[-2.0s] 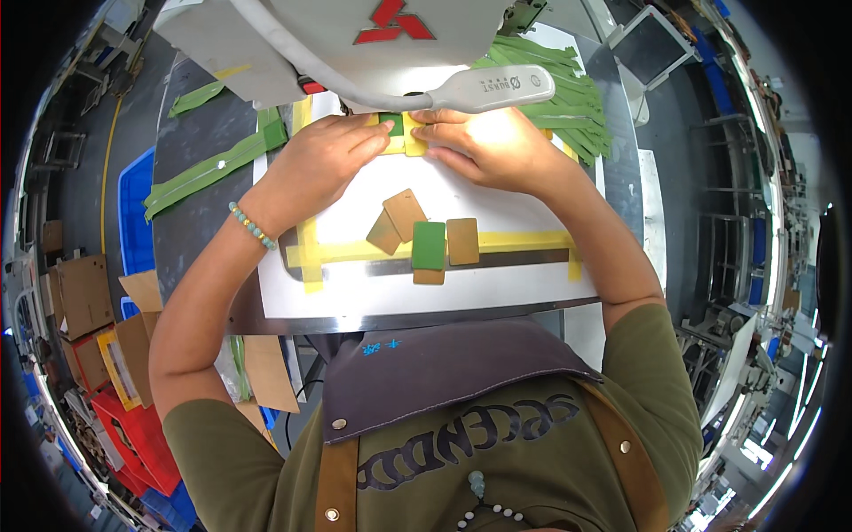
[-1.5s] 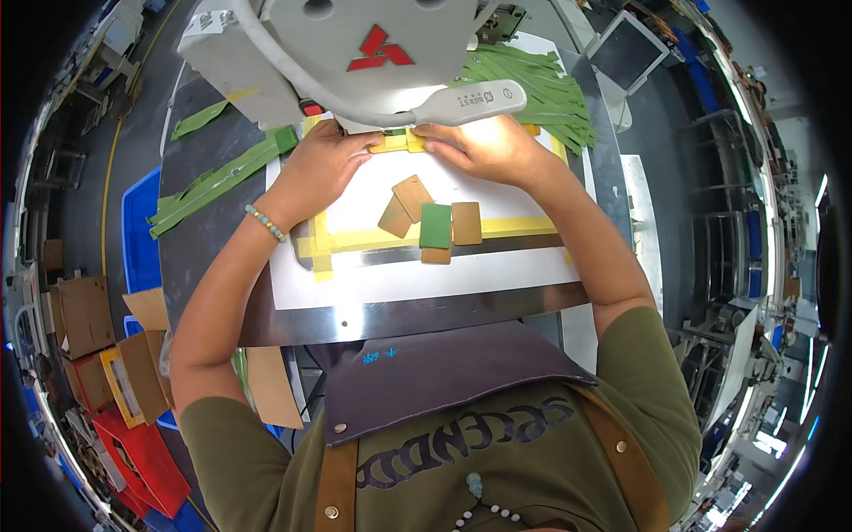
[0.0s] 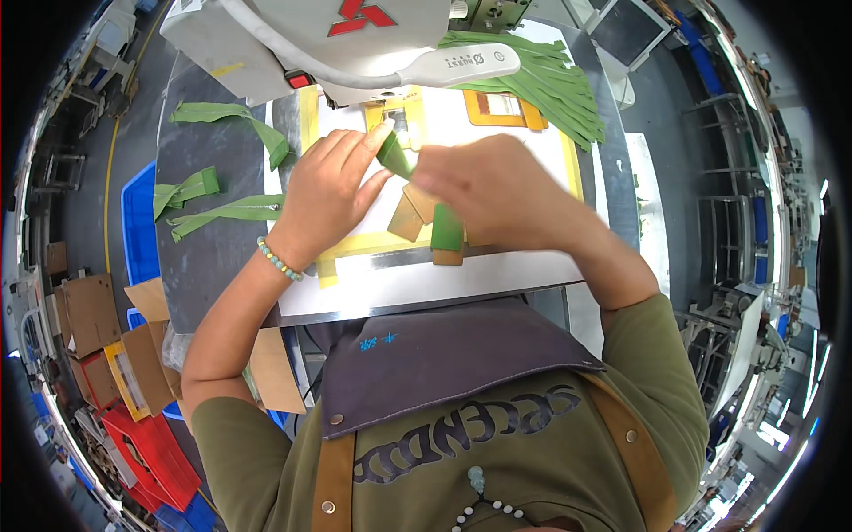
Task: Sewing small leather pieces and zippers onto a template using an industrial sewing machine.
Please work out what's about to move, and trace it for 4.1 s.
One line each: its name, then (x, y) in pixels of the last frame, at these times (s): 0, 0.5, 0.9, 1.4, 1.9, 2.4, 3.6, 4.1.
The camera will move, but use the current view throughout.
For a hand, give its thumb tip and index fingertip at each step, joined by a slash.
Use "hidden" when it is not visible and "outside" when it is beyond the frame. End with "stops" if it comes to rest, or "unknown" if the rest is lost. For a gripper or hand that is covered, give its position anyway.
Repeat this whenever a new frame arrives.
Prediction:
green zipper: (399, 160) (505, 90) (430, 160) (372, 210) (377, 206) (375, 200) (216, 190) (185, 206)
tan and green leather piece: (422, 201) (422, 201) (422, 201) (422, 201) (422, 201) (422, 201) (425, 189) (439, 159)
left hand: (372, 171)/(385, 131) (356, 144)/(365, 110) (384, 156)/(374, 115) (347, 132)/(362, 115) (359, 127)/(371, 102) (342, 127)/(355, 111) (325, 141)/(332, 117) (261, 162)/(283, 140)
right hand: (428, 198)/(420, 178) (490, 60)/(477, 57) (432, 156)/(410, 165) (388, 129)/(390, 116) (396, 119)/(398, 116) (406, 159)/(398, 162) (437, 206)/(429, 174) (447, 144)/(448, 149)

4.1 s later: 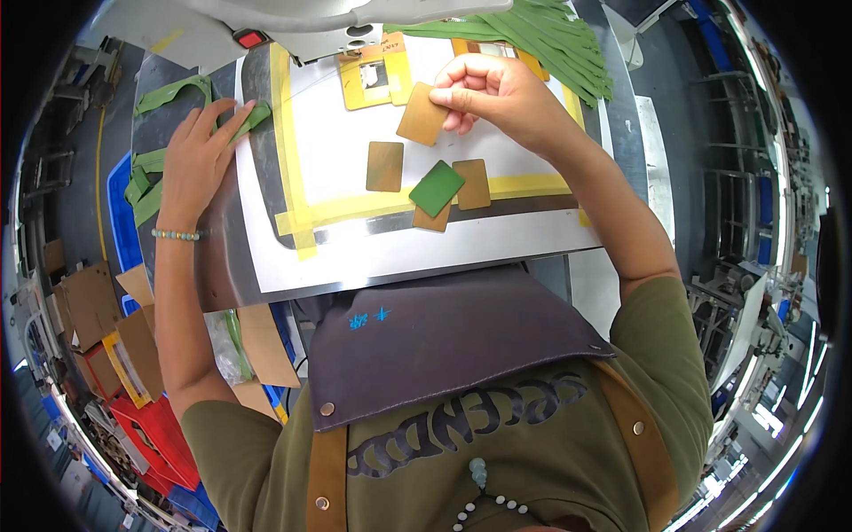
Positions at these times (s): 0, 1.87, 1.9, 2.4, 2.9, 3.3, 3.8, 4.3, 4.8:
green zipper: (154, 189) (195, 153) stops
tan and green leather piece: (423, 114) (349, 75) (345, 74) (363, 70) (365, 68) (377, 68) (382, 66) (366, 68) (365, 65)
yellow hinged sewing template: (374, 76) (378, 73) (378, 71) (381, 75) (384, 70) (390, 70) (399, 63) (380, 72) (381, 67)
left hand: (228, 132)/(250, 105) (329, 112)/(345, 85) (328, 110)/(343, 84) (342, 103)/(361, 80) (348, 106)/(366, 83) (352, 98)/(362, 88) (363, 96)/(371, 89) (335, 108)/(357, 79) (350, 94)/(369, 70)
right hand: (433, 97)/(435, 103) (413, 82)/(406, 62) (411, 70)/(400, 50) (404, 93)/(396, 80) (411, 95)/(397, 81) (407, 97)/(394, 82) (402, 97)/(399, 83) (396, 105)/(391, 83) (393, 111)/(381, 79)

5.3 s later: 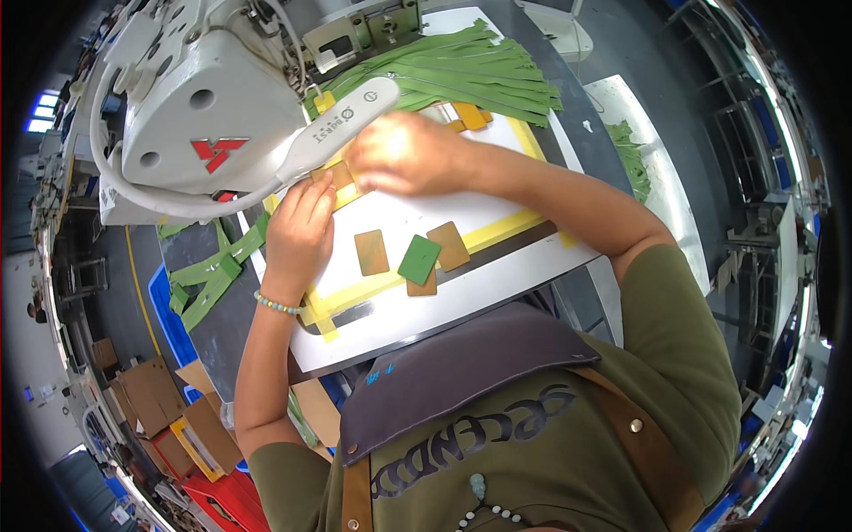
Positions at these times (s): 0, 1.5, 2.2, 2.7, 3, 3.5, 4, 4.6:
green zipper: hidden (391, 150) (395, 142) (396, 149) (396, 149) (397, 153) (444, 126) (434, 129)
left hand: (321, 210)/(331, 190) (315, 207)/(323, 190) (351, 208)/(343, 183) (349, 208)/(341, 186) (350, 207)/(342, 185) (353, 206)/(343, 187) (350, 205)/(344, 181) (332, 216)/(326, 189)
right hand: (370, 198)/(356, 176) (401, 148)/(383, 140) (429, 113)/(424, 96) (389, 117)/(378, 98) (376, 72)/(345, 70) (398, 165)/(379, 155) (395, 187)/(374, 171) (390, 219)/(353, 187)

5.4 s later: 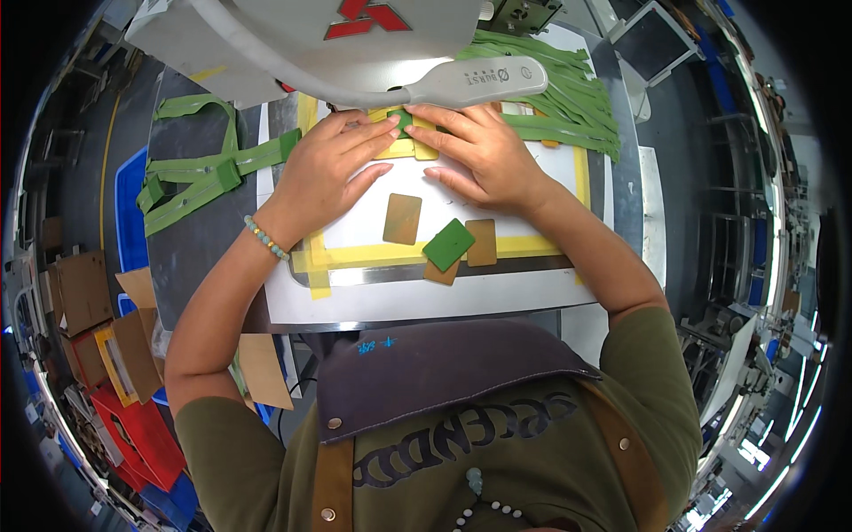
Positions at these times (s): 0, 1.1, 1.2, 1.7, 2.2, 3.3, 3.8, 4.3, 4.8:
green zipper: (516, 128) (518, 128) (517, 127) (517, 129) (516, 128) (534, 125) (539, 124) (548, 119) (547, 119)
left hand: (381, 171)/(392, 133) (383, 171)/(394, 137) (383, 171)/(392, 137) (367, 168)/(382, 141) (371, 169)/(380, 153) (370, 167)/(376, 157) (368, 162)/(374, 152) (358, 161)/(360, 146) (345, 158)/(348, 133)
right hand: (431, 172)/(415, 133) (430, 156)/(414, 140) (429, 156)/(414, 143) (432, 159)/(416, 144) (430, 161)/(414, 144) (446, 156)/(426, 136) (443, 154)/(426, 132) (445, 143)/(428, 123) (446, 128)/(437, 103)

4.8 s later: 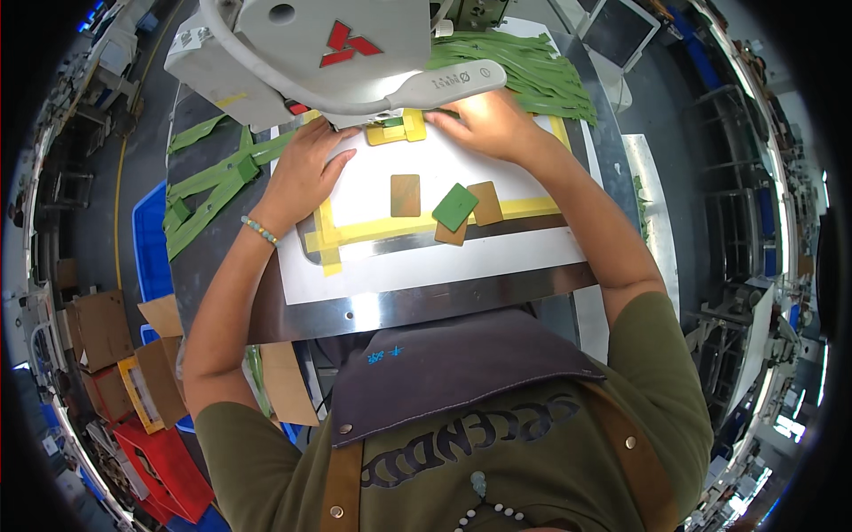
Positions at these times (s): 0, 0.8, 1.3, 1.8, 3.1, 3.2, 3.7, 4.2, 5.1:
green zipper: (522, 102) (353, 240) (254, 230) (222, 184) stops
tan and green leather piece: (393, 122) (350, 180) (273, 135) (282, 150) stops
tan leather piece: (405, 196) (405, 196) (405, 196) (405, 196) (406, 181) (403, 188) (374, 203) (354, 181) (386, 131)
left hand: (352, 156)/(352, 135) (390, 192)/(369, 143) (176, 154)/(224, 130) (134, 222)/(123, 222) (286, 194)/(280, 178) (361, 228)/(371, 208) (351, 236)/(365, 212) (340, 215)/(356, 192) (366, 155)/(377, 143)
right hand: (435, 120)/(425, 101) (387, 282)/(397, 265) (426, 183)/(418, 161) (445, 214)/(429, 186) (419, 188)/(405, 170) (411, 195)/(395, 180) (428, 157)/(451, 154) (420, 130)/(409, 109) (425, 136)/(411, 126)

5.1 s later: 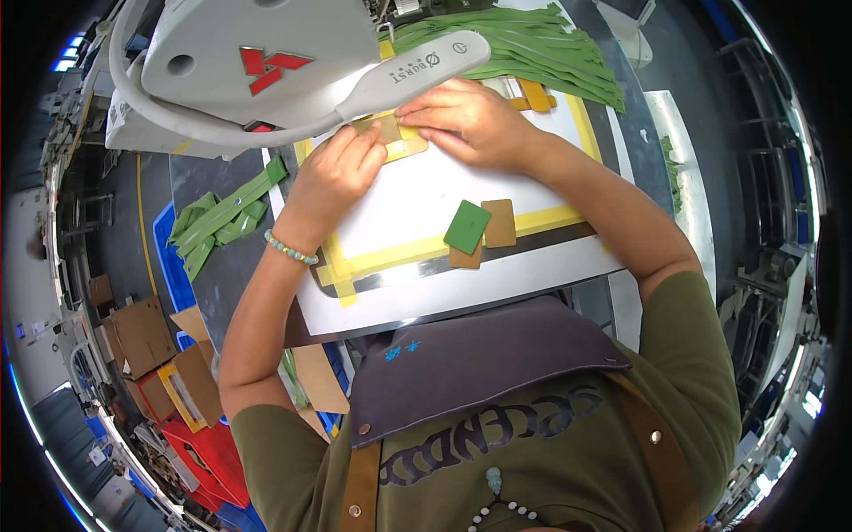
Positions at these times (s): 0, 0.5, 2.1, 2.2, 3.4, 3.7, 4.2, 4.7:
green zipper: hidden hidden hidden hidden (437, 97) (435, 115) (439, 117) (454, 110)
tan leather piece: (382, 130) (386, 129) (384, 124) (387, 122) (368, 133) (367, 131) (367, 128) (361, 128)
left hand: (365, 160)/(373, 147) (365, 165)/(376, 154) (360, 153)/(377, 139) (363, 156)/(378, 136) (342, 157)/(351, 139) (354, 156)/(366, 138) (381, 167)/(382, 137) (381, 166)/(378, 139)
right hand: (426, 132)/(408, 123) (427, 145)/(402, 135) (399, 168)/(392, 152) (406, 166)/(391, 144) (452, 87)/(444, 85) (443, 107)/(439, 100) (433, 105)/(432, 99) (431, 60)/(404, 63)

